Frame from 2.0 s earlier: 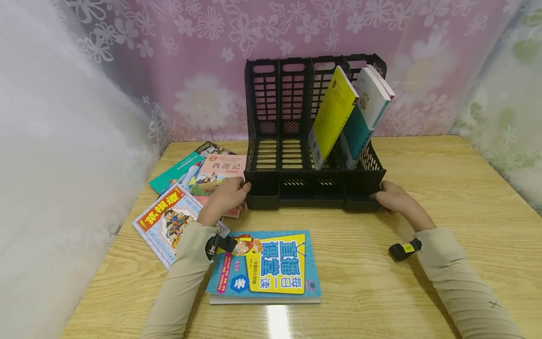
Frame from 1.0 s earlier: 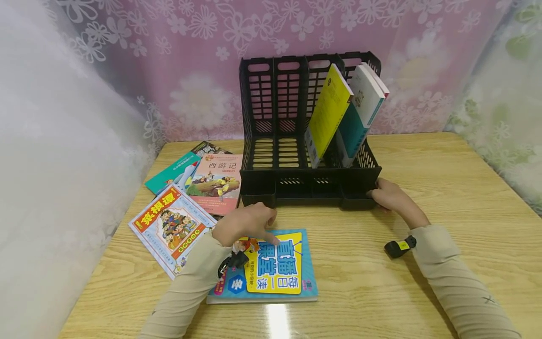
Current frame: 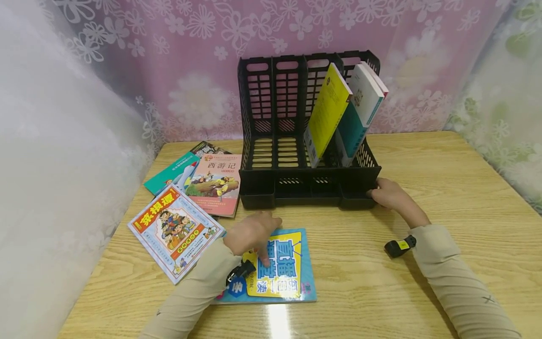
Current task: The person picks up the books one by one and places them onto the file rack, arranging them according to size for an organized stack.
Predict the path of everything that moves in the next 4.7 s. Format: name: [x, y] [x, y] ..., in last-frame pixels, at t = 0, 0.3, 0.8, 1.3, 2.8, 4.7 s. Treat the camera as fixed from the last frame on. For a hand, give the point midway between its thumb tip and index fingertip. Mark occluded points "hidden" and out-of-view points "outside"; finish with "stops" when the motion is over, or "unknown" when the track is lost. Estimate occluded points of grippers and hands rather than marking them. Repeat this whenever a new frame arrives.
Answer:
blue book with yellow title panel: [261, 266] [261, 263] [269, 248] [273, 187] [282, 92] [296, 91]
left hand: [283, 244] [282, 243] [285, 233] [277, 185] [291, 103] [310, 104]

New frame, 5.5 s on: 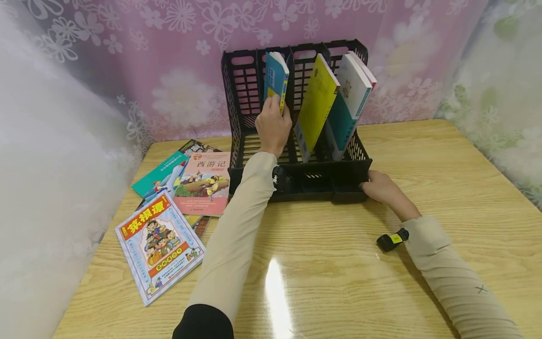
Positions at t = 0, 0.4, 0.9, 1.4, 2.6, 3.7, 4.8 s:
blue book with yellow title panel: [276, 87] [283, 91] [287, 101] [289, 105] [281, 101] [273, 109] [273, 109]
left hand: [289, 103] [294, 105] [301, 120] [299, 126] [291, 126] [258, 134] unknown

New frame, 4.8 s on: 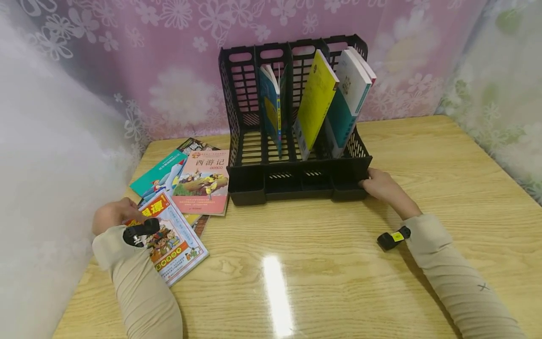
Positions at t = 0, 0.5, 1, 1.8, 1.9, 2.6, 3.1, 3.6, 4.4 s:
pale blue cartoon book with red title banner: hidden hidden [161, 227] [155, 193] [158, 189] [159, 182] [163, 179] [210, 142] [253, 105]

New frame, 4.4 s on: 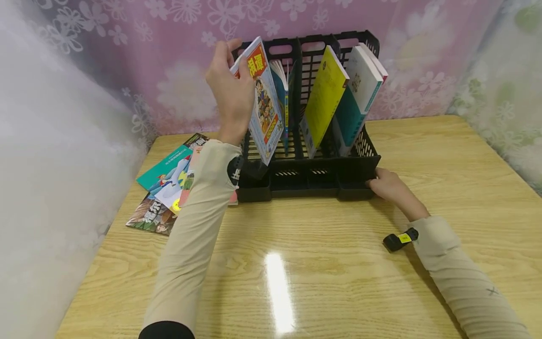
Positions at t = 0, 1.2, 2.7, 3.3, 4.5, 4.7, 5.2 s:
blue book with yellow title panel: [283, 102] [283, 102] [298, 102] [296, 102] [296, 109] stops
pale blue cartoon book with red title banner: [263, 102] [288, 95] [292, 100] [291, 100] [290, 107] stops
left hand: [250, 51] [296, 98] [298, 124] [299, 130] [276, 117] [262, 118] [220, 141]

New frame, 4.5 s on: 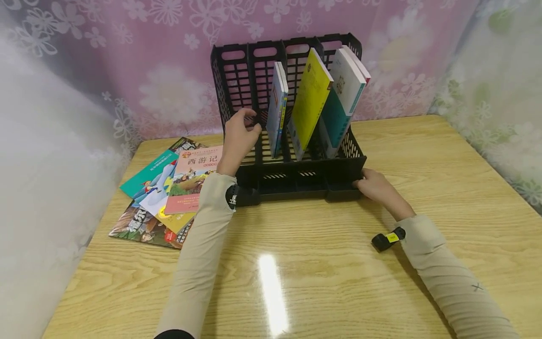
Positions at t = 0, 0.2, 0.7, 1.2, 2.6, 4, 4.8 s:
pink illustrated book: [194, 178] [194, 178] [194, 178] [200, 178] [194, 153] [197, 104] [238, 99]
left hand: [263, 120] [248, 121] [205, 145] [205, 166] [198, 150] [213, 104] [254, 117]

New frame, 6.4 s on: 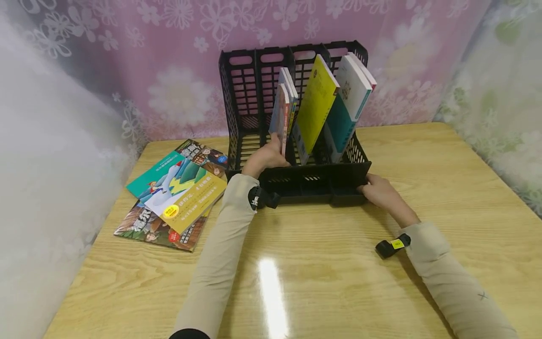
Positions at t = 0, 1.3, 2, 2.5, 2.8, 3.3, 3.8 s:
pale blue cartoon book with red title banner: [285, 89] [285, 89] [286, 108] stops
pink illustrated book: [281, 119] [282, 103] stops
left hand: [290, 147] [285, 124] [291, 133] [286, 146] stops

